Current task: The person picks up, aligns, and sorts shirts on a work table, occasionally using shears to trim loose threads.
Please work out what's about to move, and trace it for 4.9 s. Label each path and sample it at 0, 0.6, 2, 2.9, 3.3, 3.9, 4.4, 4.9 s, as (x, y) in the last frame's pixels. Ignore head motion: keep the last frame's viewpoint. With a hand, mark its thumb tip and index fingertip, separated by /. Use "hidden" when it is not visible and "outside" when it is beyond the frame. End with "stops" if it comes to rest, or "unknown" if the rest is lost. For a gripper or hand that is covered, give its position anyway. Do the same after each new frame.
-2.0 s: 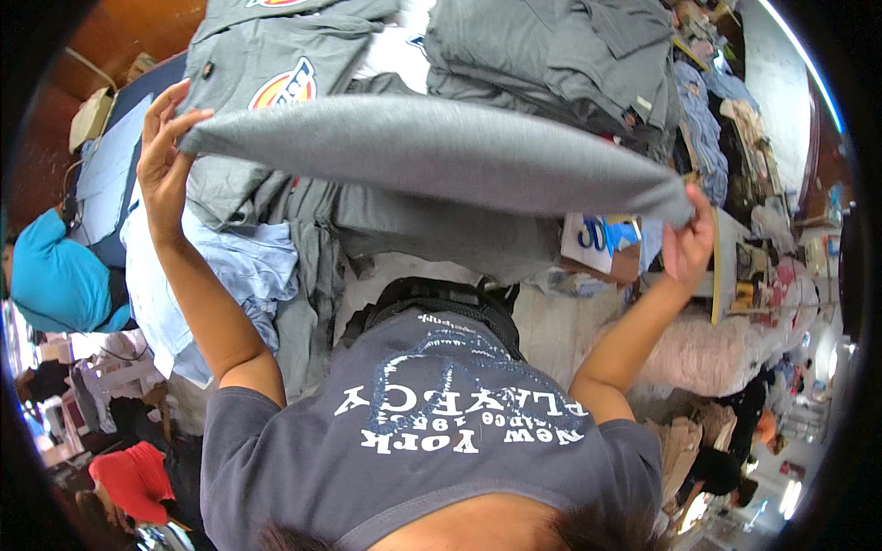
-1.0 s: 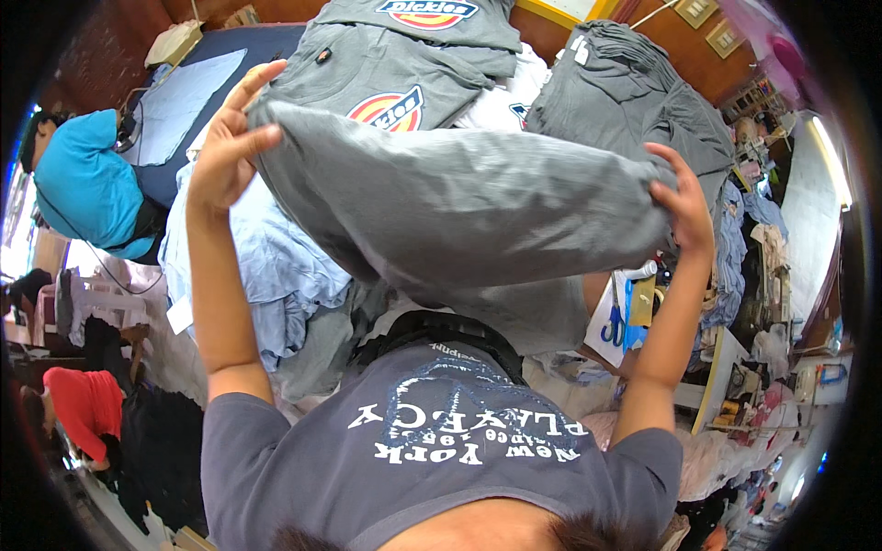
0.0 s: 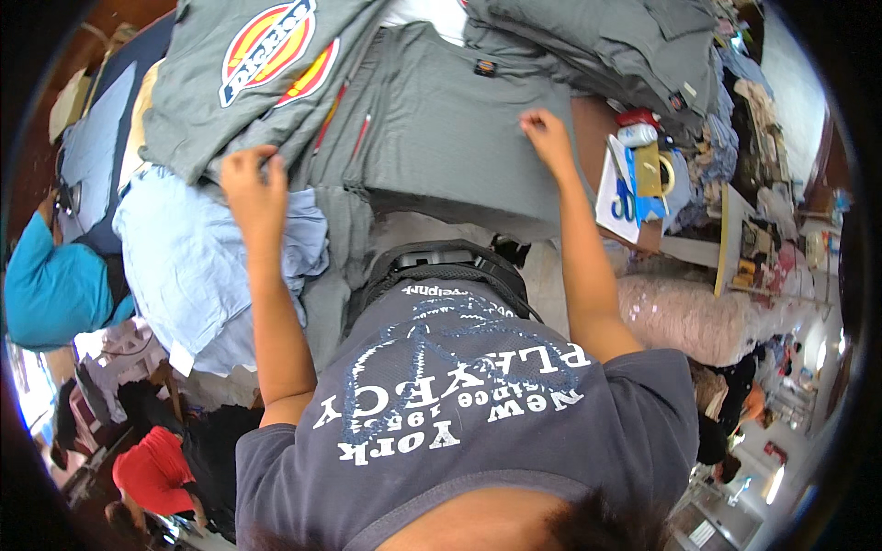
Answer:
grey Dickies logo T-shirt: (462, 127) (483, 149) (491, 122) (469, 125) (466, 131) (460, 121) (454, 101) (450, 92)
blue-handled scissors: (620, 189) (620, 189) (620, 189) (620, 189) (615, 180) (607, 184) (457, 169) (442, 161)
left hand: (277, 163)/(269, 152) (350, 179)/(337, 174) (377, 69)/(377, 50) (302, 115)/(311, 97) (391, 168)/(386, 166) (381, 144)/(376, 148) (388, 147)/(383, 145) (395, 149)/(391, 138)
right hand: (524, 123)/(526, 119) (578, 199)/(590, 199) (603, 146)/(607, 131) (572, 227)/(572, 220) (615, 205)/(624, 193) (594, 198)/(602, 188) (464, 198)/(471, 166) (445, 189)/(453, 151)

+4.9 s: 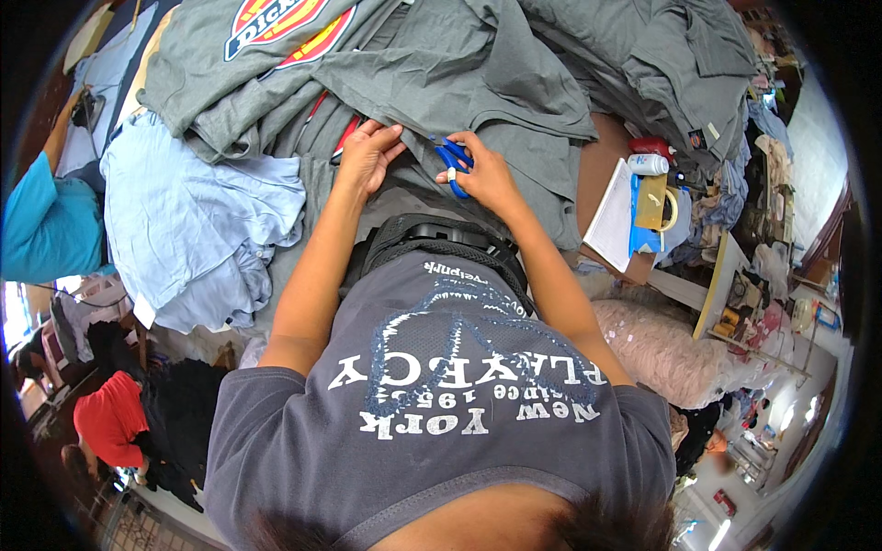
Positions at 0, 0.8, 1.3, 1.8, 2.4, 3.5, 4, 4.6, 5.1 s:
grey Dickies logo T-shirt: (469, 83) (463, 80) (461, 77) (458, 73) (455, 70) (469, 126) (478, 128) (490, 134) (480, 137)
blue-handled scissors: (444, 152) (434, 138) (424, 127) (420, 125) (409, 120) (626, 228) stops
left hand: (398, 129)/(397, 117) (392, 122)/(390, 112) (384, 118)/(381, 109) (375, 115)/(372, 106) (376, 118)/(372, 105) (369, 119)/(364, 108) (334, 99)/(346, 79) (388, 110)/(377, 99) (421, 179)/(422, 141)
right hand: (441, 180)/(457, 143) (436, 173)/(453, 137) (429, 165)/(445, 128) (427, 163)/(442, 127) (417, 157)/(432, 121) (615, 238)/(627, 230) (516, 244)/(516, 241) (602, 208)/(599, 199) (538, 206)/(566, 184)

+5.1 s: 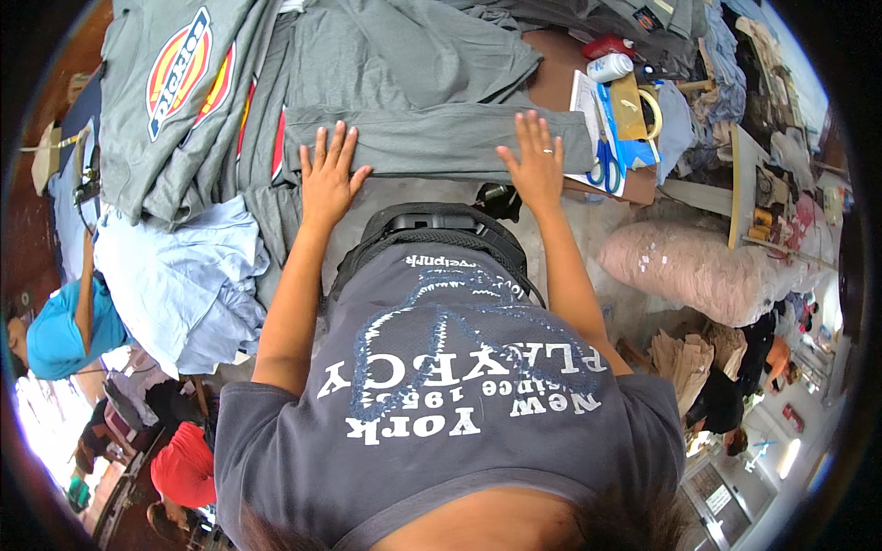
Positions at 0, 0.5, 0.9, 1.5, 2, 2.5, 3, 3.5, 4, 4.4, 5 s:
grey Dickies logo T-shirt: (411, 103) (413, 97) (409, 85) (328, 46) (348, 57) (348, 59) stops
blue-handled scissors: (604, 154) (604, 154) (604, 154) (604, 154) (604, 150) (594, 143) (482, 177) (475, 176) (471, 171) (464, 170) (450, 165)
left hand: (368, 166)/(353, 131) (318, 127)/(316, 105) (323, 141)/(326, 133) (373, 99)/(393, 101) (397, 139)/(378, 103) (410, 138)/(408, 137) (424, 144)/(417, 127) (429, 151)/(423, 137) (419, 148)/(414, 134) (419, 149)/(414, 137) (407, 142)/(399, 132)
right hand: (501, 151)/(524, 117) (517, 134)/(531, 106) (521, 108)/(528, 95) (345, 26)/(330, 1) (601, 167)/(613, 152) (588, 164)/(601, 141) (484, 203)/(498, 164) (473, 208)/(488, 165) (468, 205)/(484, 160) (463, 202)/(477, 162) (450, 197)/(466, 156)

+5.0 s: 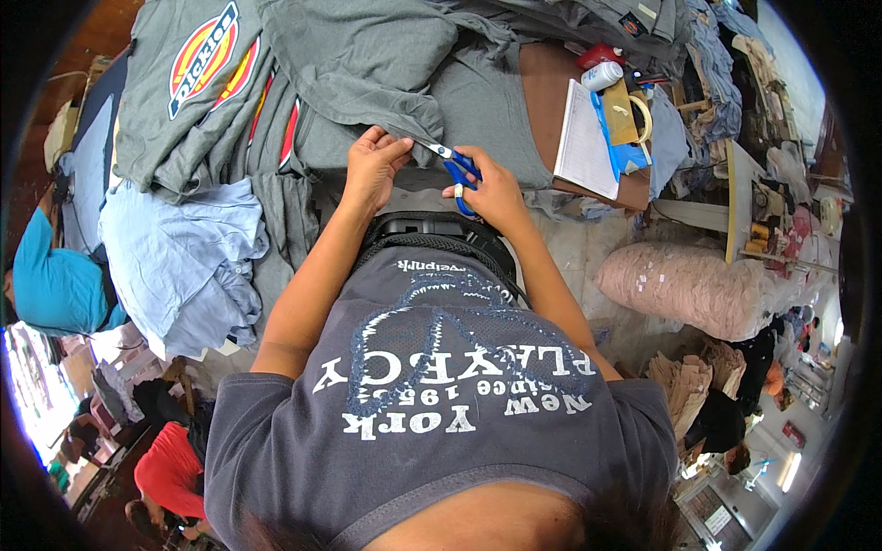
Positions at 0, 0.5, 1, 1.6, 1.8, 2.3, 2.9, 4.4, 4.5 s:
grey Dickies logo T-shirt: (365, 62) (362, 62) (361, 65) (361, 65) (359, 65) (361, 64) (360, 64) (400, 70) (402, 69)
blue-handled scissors: (448, 156) (443, 157) (446, 168) (436, 160) (430, 158) (435, 161) (438, 160) (591, 159) (591, 159)
left hand: (410, 138)/(403, 129) (404, 141)/(399, 131) (393, 136)/(390, 131) (395, 139)/(392, 128) (396, 141)/(392, 130) (387, 134)/(389, 130) (380, 129)/(381, 129) (431, 143)/(429, 132) (430, 140)/(429, 129)
right hand: (448, 193)/(465, 154) (445, 194)/(463, 156) (449, 200)/(464, 164) (442, 194)/(455, 159) (436, 191)/(453, 154) (439, 193)/(452, 157) (446, 194)/(460, 160) (464, 129)/(479, 77) (457, 127)/(464, 78)

